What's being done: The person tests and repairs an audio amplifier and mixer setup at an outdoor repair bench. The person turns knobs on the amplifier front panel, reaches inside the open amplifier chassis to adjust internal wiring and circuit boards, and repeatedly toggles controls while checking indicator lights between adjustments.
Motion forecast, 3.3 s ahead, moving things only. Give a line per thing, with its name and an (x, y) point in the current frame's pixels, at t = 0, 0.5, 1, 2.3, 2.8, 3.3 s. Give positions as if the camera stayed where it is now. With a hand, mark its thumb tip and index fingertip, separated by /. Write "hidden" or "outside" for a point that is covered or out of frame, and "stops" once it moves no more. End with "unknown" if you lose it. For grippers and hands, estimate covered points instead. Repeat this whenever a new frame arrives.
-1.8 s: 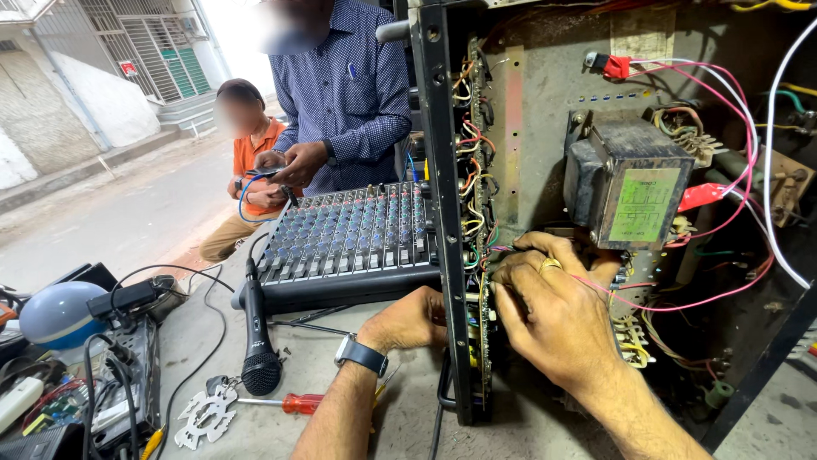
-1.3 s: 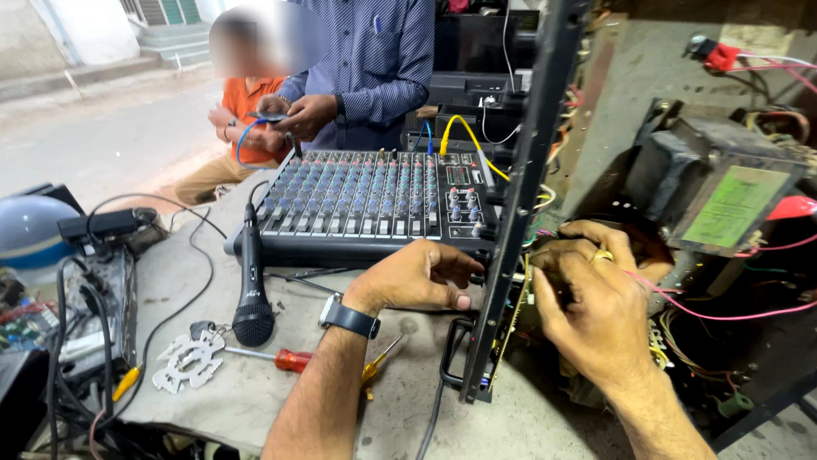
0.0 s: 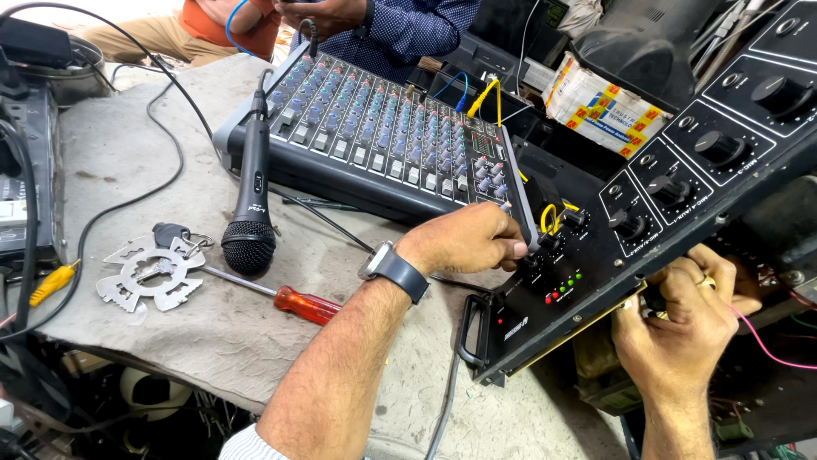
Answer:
left hand: (522, 251)/(518, 255) (517, 272)/(524, 254) (518, 276)/(521, 251) (532, 263)/(522, 256) (528, 268)/(517, 258) (528, 268)/(515, 259)
right hand: (626, 281)/(643, 297) (626, 279)/(639, 292) (631, 284)/(636, 285) (629, 283)/(631, 277) (626, 279)/(628, 278) (624, 279)/(633, 286)

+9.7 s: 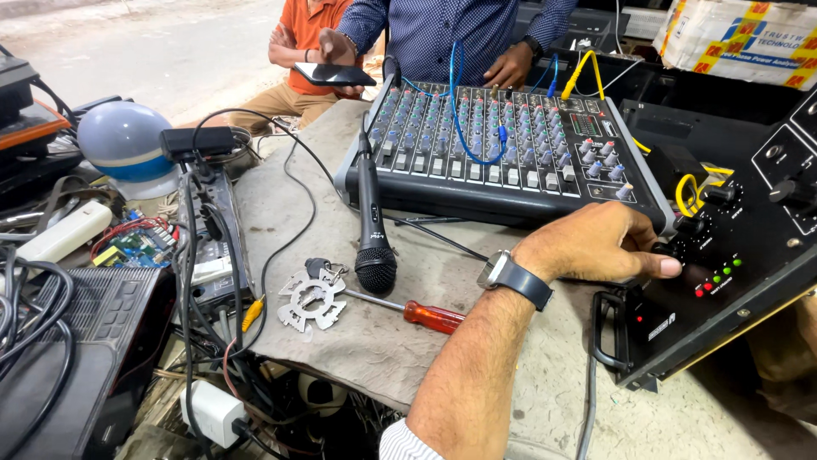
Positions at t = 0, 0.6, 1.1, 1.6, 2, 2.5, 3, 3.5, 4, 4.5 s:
small black amplifier knob: (671, 250) (667, 251) (673, 244) (666, 250) (674, 246) (675, 247) (674, 248) (709, 223) (742, 225) (739, 224)
left hand: (677, 274)/(640, 265) (674, 268)/(640, 263) (662, 257)/(654, 249) (652, 263)/(654, 236) (656, 260)/(651, 240) (659, 263)/(657, 235) (665, 267)/(655, 241) (703, 233)/(679, 229) (738, 224)/(710, 221) (739, 226)/(715, 221)

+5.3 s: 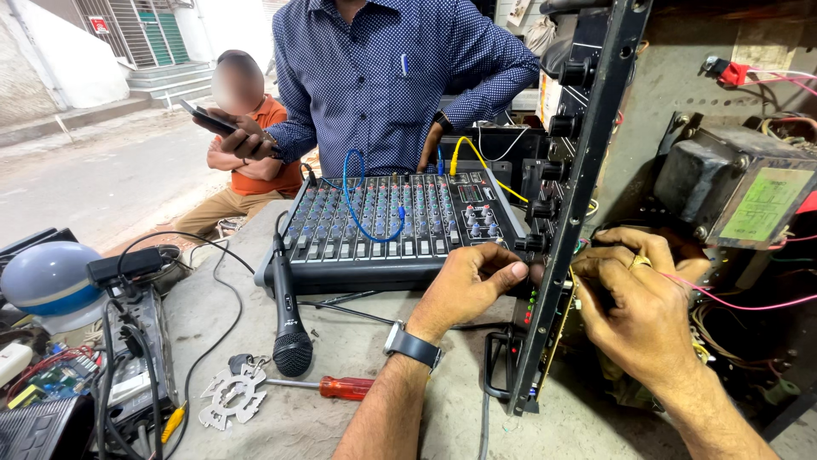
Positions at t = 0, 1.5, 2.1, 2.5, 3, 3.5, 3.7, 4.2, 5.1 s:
large black amplifier knob: (574, 74) (574, 74) (574, 74) (574, 74) (578, 61) (579, 58) (577, 61) (577, 67) (575, 72)
left hand: (525, 268)/(519, 266) (530, 275)/(529, 270) (474, 150)/(487, 146) (581, 50)/(574, 66) (578, 73)/(577, 45) (577, 73)/(574, 47) (576, 75)/(574, 48) (576, 77)/(577, 43) (577, 86)/(583, 43)
right hand: (575, 285)/(583, 271) (625, 294)/(637, 280) (753, 23)/outside (679, 35)/(678, 8) (667, 47)/(663, 20) (651, 59)/(650, 32) (653, 55)/(652, 32) (645, 57)/(657, 39) (656, 56)/(683, 57)

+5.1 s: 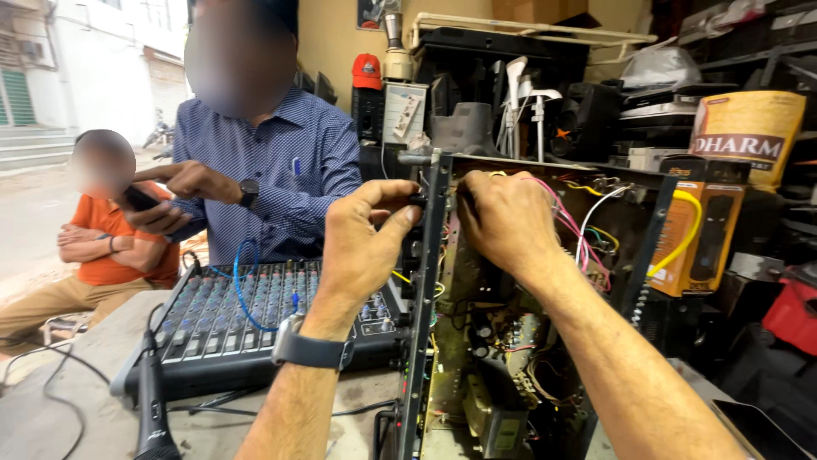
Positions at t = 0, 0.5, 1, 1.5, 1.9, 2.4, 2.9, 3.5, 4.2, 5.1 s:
left hand: (416, 213)/(417, 187) (416, 211)/(414, 189) (412, 209)/(408, 186) (412, 220)/(407, 195) (410, 216)/(406, 195) (410, 218)/(405, 196) (415, 225)/(403, 196) (416, 227)/(404, 197) (415, 227)/(402, 194) (407, 218)/(408, 199)
right hand: (460, 196)/(474, 198) (457, 194)/(474, 198) (454, 197)/(472, 201) (468, 204)/(465, 199) (454, 200)/(457, 198) (450, 203)/(449, 197) (449, 205)/(443, 199) (453, 207)/(448, 203) (454, 208)/(448, 203) (451, 210)/(455, 203)

